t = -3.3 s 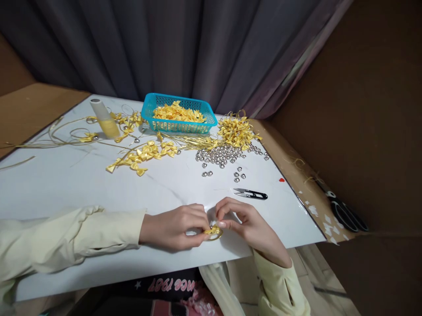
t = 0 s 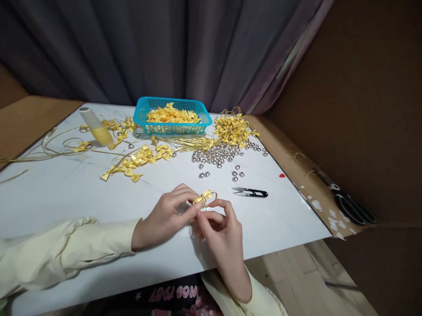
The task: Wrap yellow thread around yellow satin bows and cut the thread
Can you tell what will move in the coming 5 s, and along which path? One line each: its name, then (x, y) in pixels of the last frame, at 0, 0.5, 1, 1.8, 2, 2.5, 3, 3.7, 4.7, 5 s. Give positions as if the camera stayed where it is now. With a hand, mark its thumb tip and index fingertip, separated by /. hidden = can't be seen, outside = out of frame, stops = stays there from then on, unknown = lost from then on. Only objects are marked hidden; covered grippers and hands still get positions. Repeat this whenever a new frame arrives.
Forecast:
yellow satin bow with bell and gold loop: (204, 197) (206, 193) (209, 194) (209, 192) (208, 192) (205, 188) (206, 192) (206, 213) (212, 222) (213, 227)
left hand: (200, 203)/(203, 207) (200, 201)/(203, 201) (203, 203)/(206, 206) (208, 196)/(205, 204) (207, 196)/(204, 205) (206, 192)/(202, 200) (207, 195)/(203, 204) (211, 218)/(204, 229) (213, 221)/(208, 228) (216, 231)/(209, 237)
right hand: (198, 210)/(209, 208) (197, 206)/(194, 209) (200, 207)/(198, 215) (198, 205)/(197, 216) (199, 203)/(198, 216) (202, 210)/(211, 211) (207, 206)/(212, 215) (209, 211)/(212, 194) (209, 208)/(221, 229) (237, 192)/(249, 214)

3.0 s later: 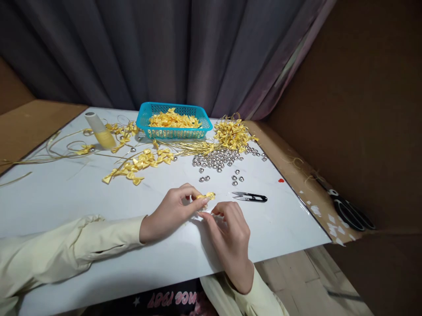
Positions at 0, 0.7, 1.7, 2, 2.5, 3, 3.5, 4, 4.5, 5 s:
yellow satin bow with bell and gold loop: (206, 197) (206, 217) (212, 227) (213, 231) (213, 233) (215, 230) (218, 225) (216, 225) (213, 223) (214, 227)
left hand: (207, 199)/(203, 208) (211, 223)/(204, 233) (213, 225)/(208, 233) (216, 235)/(209, 242) (215, 238)/(205, 243) (216, 235)/(211, 240) (218, 225)/(214, 233) (219, 230)/(210, 234) stops
right hand: (207, 210)/(212, 219) (209, 215)/(212, 198) (209, 212)/(221, 233) (237, 197)/(249, 219) (238, 196)/(249, 218) (240, 198)/(248, 223) (241, 197)/(237, 217) (242, 197)/(249, 223) (240, 208)/(237, 236) (223, 212)/(223, 198)

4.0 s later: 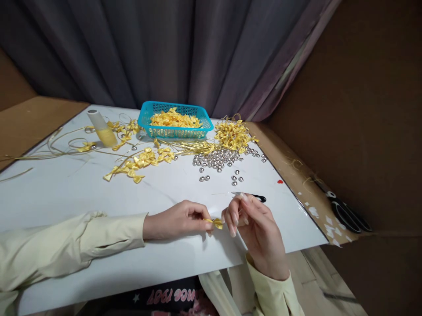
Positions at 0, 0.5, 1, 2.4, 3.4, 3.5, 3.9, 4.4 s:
yellow satin bow with bell and gold loop: (216, 223) (212, 221) (213, 225) (208, 220) (212, 215) stops
left hand: (218, 228)/(210, 232) (218, 226)/(209, 231) (217, 228)/(210, 233) (214, 225)/(208, 230) (209, 220)/(209, 229) (210, 220)/(208, 229) stops
right hand: (242, 196)/(248, 222) (239, 206)/(237, 234) (222, 211)/(223, 197) (221, 224)/(208, 222) (208, 232)/(225, 251) (208, 231)/(227, 251) (213, 224)/(218, 244) (218, 221)/(220, 239)

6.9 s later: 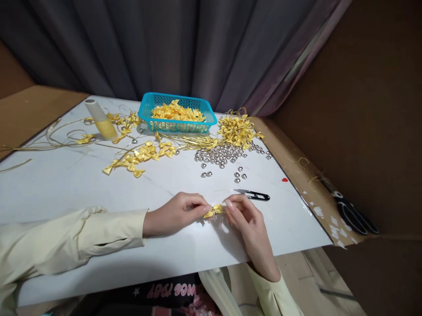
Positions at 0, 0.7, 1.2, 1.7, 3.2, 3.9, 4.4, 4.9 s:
yellow satin bow with bell and gold loop: (214, 211) (216, 216) (217, 220) (213, 221) (205, 223) (203, 210) (203, 206) (204, 205)
small black thread snips: (253, 195) (253, 195) (253, 195) (253, 195) (253, 195) (252, 194) (258, 192) (234, 220)
left hand: (212, 209)/(208, 220) (212, 217)/(213, 210) (212, 219)/(213, 216) (209, 216)/(207, 224) (214, 220)/(214, 228) (211, 201)/(214, 207) (209, 196)/(214, 196) (210, 193)/(212, 196)
right hand: (226, 201)/(225, 206) (220, 220)/(219, 218) (220, 226)/(221, 222) (218, 225)/(219, 225) (223, 205)/(221, 197) (253, 196)/(249, 189) (269, 197)/(261, 198) (226, 223)/(225, 221)

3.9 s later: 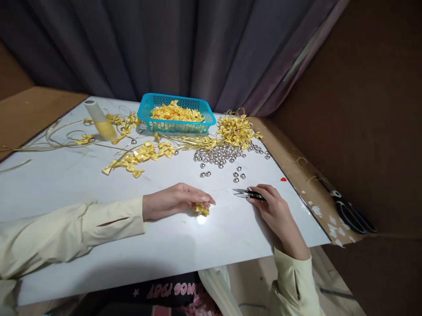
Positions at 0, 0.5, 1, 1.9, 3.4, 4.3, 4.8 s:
yellow satin bow with bell and gold loop: (202, 209) (202, 205) (203, 204) (201, 203) (200, 199) (201, 209) (208, 207)
small black thread snips: (251, 194) (257, 192) (232, 219) (217, 213) (241, 220) (257, 211) (257, 211)
left hand: (209, 201)/(212, 206) (207, 195)/(212, 195) (208, 193)/(210, 195) (209, 195)/(210, 196) (209, 186)/(212, 190) (191, 209)/(217, 197) (206, 212)/(199, 219)
right hand: (252, 196)/(247, 189) (268, 197)/(260, 197) (225, 223)/(223, 220) (212, 214)/(208, 215) (237, 220)/(233, 224) (201, 214)/(200, 212) (215, 210)/(203, 204)

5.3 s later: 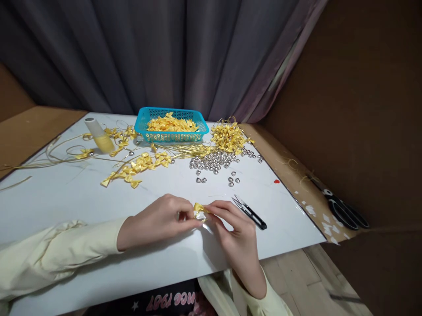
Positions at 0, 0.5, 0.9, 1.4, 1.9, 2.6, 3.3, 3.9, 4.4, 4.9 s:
yellow satin bow with bell and gold loop: (200, 209) (202, 205) (206, 199) (203, 207) (203, 215) (199, 207) (199, 204) (234, 122) hidden hidden
left hand: (201, 223)/(187, 228) (199, 208)/(203, 210) (193, 205)/(209, 200) (202, 196)/(201, 194) (205, 214)/(206, 215) (199, 209)/(197, 212) (201, 206)/(204, 209) (234, 120)/(231, 123) (246, 21)/(230, 52) (186, 94)/(185, 132)
right hand: (213, 213)/(201, 210) (209, 212)/(205, 203) (207, 211)/(208, 196) (220, 210)/(209, 201) (215, 213)/(205, 197) (219, 214)/(216, 193) (233, 207)/(231, 189) (289, 196)/(294, 189) (288, 199)/(291, 191) (197, 245)/(189, 229)

